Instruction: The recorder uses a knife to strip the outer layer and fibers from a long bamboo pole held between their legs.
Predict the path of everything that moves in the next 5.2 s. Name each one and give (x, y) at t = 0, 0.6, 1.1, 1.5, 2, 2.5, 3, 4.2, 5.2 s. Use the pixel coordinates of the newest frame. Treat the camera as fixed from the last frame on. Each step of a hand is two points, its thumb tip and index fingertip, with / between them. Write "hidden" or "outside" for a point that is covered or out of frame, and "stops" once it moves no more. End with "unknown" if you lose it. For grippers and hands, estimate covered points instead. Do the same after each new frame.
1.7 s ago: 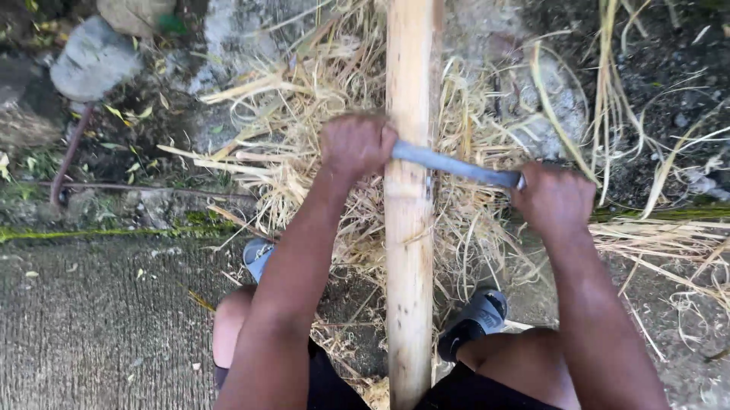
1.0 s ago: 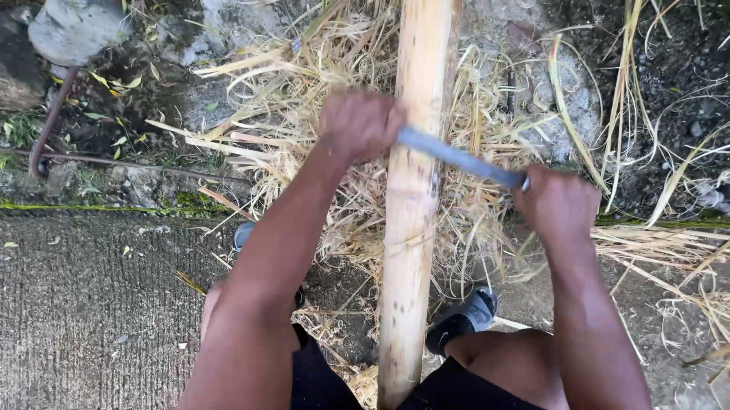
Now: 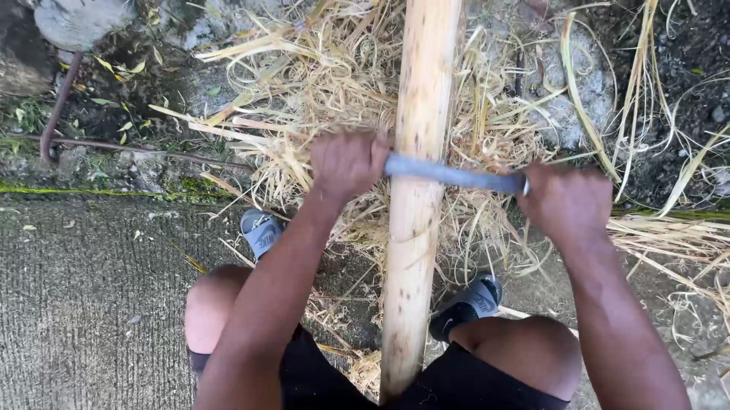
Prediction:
long steel knife: (456, 177) (453, 216) (447, 231) (449, 239) (443, 254) (451, 233) (453, 197) (458, 238) (458, 256)
left hand: (379, 139)/(371, 156) (387, 167)/(369, 184) (383, 182)/(370, 191) (386, 181)/(369, 194) (381, 203)/(364, 214) (383, 192)/(368, 202) (380, 163)/(367, 179) (382, 200)/(373, 212) (394, 223)/(385, 229)
right hand: (519, 180)/(541, 193) (511, 217)/(526, 228) (505, 234)/(517, 239) (505, 243)/(521, 261) (499, 245)/(510, 255) (508, 237)/(517, 239) (513, 208)/(529, 214) (522, 225)/(537, 234) (523, 256)/(530, 255)

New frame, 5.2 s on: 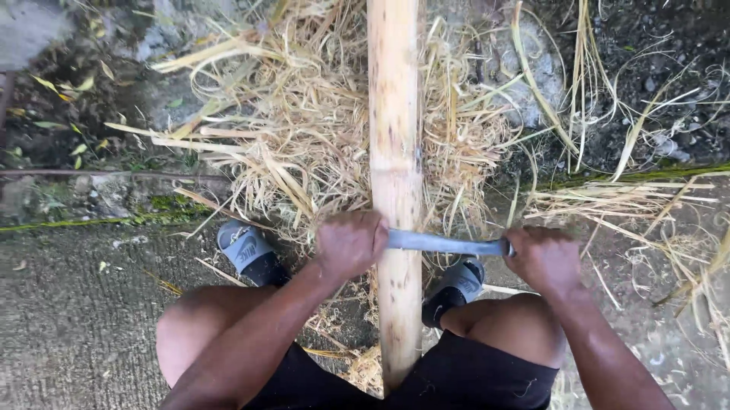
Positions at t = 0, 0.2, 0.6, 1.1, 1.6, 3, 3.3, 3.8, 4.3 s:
long steel knife: (447, 245) (447, 202) (453, 236) (455, 242) (460, 224) (449, 194) (453, 241) (449, 210) (438, 140)
left hand: (381, 220)/(373, 227) (375, 184)/(364, 197) (381, 207)/(370, 224) (377, 207)/(371, 225) (377, 193)/(374, 203) (370, 165)/(359, 184) (381, 206)/(370, 221) (384, 180)/(371, 192) (370, 111)/(356, 132)
right hand: (508, 237)/(515, 236) (503, 210)/(511, 203) (513, 221)/(528, 227) (521, 211)/(535, 220) (525, 193)/(555, 206) (509, 189)/(530, 201) (516, 224)/(528, 233) (499, 211)/(516, 220) (498, 156)/(508, 157)

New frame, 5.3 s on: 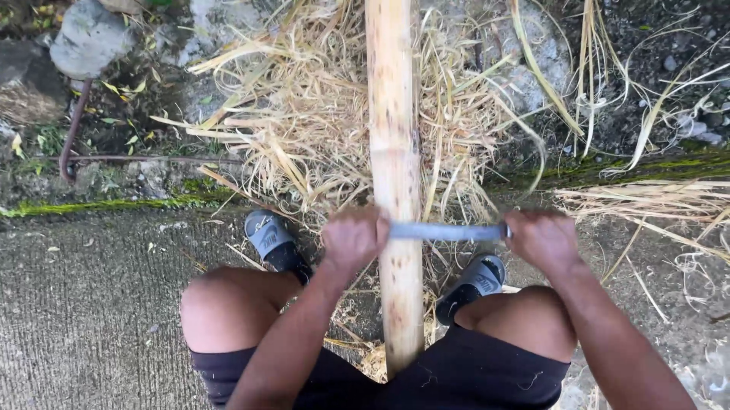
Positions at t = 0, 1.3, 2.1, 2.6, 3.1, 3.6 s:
long steel knife: (446, 231) (441, 226) (443, 234) (437, 142) (429, 210) (444, 222)
left hand: (380, 205)/(371, 216) (365, 208)/(364, 227) (368, 227)/(372, 240) (358, 142)/(355, 145) (356, 189)/(349, 208) (377, 196)/(363, 214)
right hand: (503, 218)/(513, 218) (519, 189)/(528, 203) (515, 183)/(524, 191) (516, 126)/(531, 125) (490, 199)/(505, 208) (501, 217)/(511, 212)

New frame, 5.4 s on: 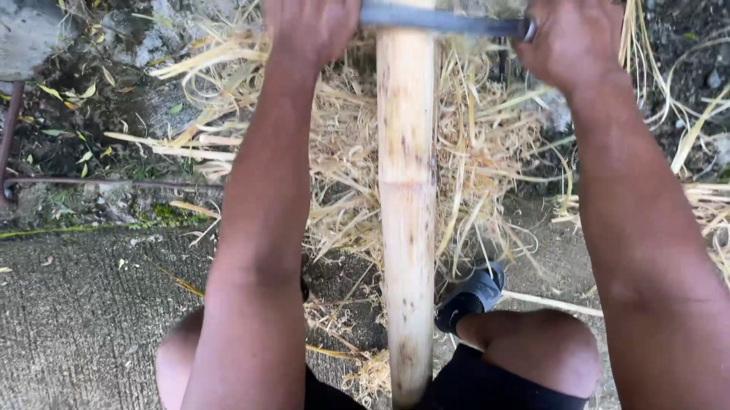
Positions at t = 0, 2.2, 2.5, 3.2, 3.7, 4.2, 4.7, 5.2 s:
long steel knife: (445, 22) hidden (457, 97) (459, 223) (480, 36) (450, 16) (456, 224) (459, 257)

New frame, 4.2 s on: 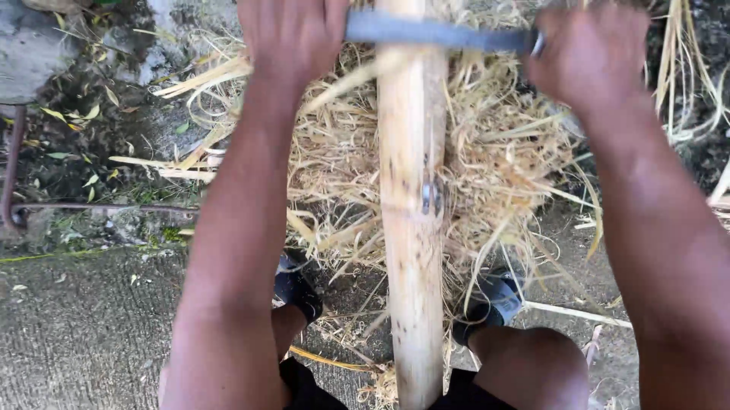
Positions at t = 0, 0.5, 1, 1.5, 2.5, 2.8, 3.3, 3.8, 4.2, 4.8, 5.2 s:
long steel knife: (441, 35) (455, 242) (459, 275) (456, 267) (449, 293) (445, 297) (449, 312) (441, 229) (455, 295) (446, 289) (446, 238)
right hand: (534, 37)/(554, 33) (518, 232)/(538, 236) (520, 265)/(531, 266) (519, 263)/(532, 270) (506, 282)/(515, 295) (505, 285)/(512, 306) (500, 315)/(511, 322) (505, 242)/(512, 252) (513, 291)/(518, 296) (509, 279)/(512, 287) (505, 250)/(520, 262)

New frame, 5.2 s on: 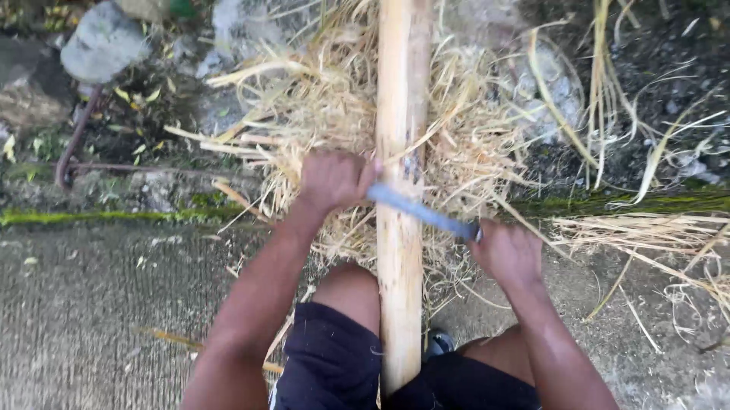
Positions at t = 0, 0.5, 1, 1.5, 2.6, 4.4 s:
long steel knife: (424, 213) (436, 115) outside (438, 11) (434, 237) outside
left hand: (379, 161)/(357, 173) (381, 65)/(352, 92) outside unknown
right hand: (475, 229)/(487, 241) (499, 138)/(499, 136) (505, 18)/(516, 17) (500, 31)/(512, 27) (490, 239)/(503, 244) outside

